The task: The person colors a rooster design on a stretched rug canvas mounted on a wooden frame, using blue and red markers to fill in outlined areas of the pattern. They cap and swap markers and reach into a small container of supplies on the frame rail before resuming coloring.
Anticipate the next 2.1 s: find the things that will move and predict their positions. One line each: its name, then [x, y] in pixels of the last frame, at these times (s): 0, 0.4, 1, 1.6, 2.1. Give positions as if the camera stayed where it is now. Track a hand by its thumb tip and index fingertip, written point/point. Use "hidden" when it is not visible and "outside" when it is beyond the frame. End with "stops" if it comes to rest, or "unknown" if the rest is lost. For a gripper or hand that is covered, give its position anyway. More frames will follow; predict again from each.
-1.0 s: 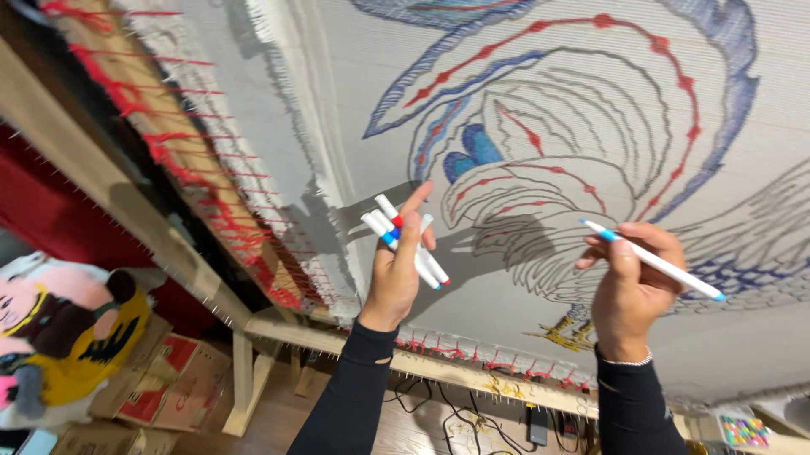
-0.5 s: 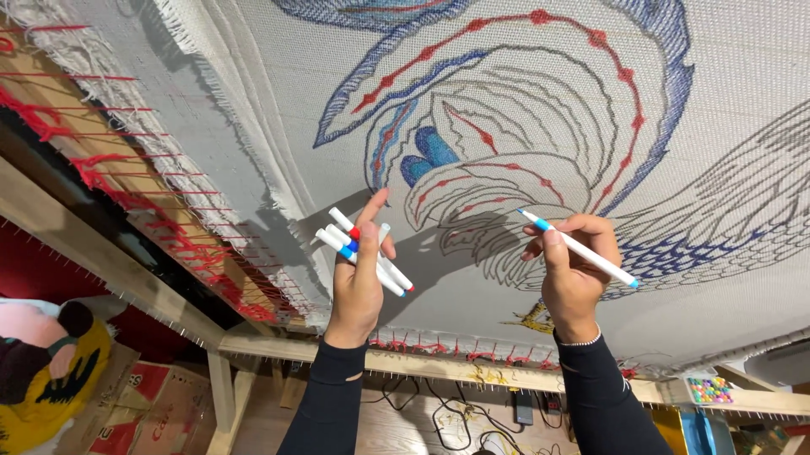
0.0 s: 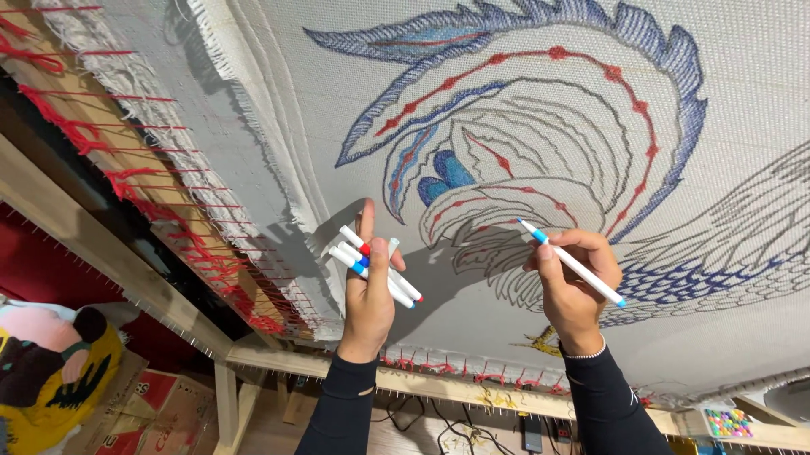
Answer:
white marker with light blue trim: [572, 263] [553, 268] [527, 274] [519, 270] [515, 268]
right hand: [546, 247]/[557, 238] [529, 255]/[544, 245] [509, 259]/[524, 251] [503, 254]/[515, 244] [500, 252]/[510, 242]

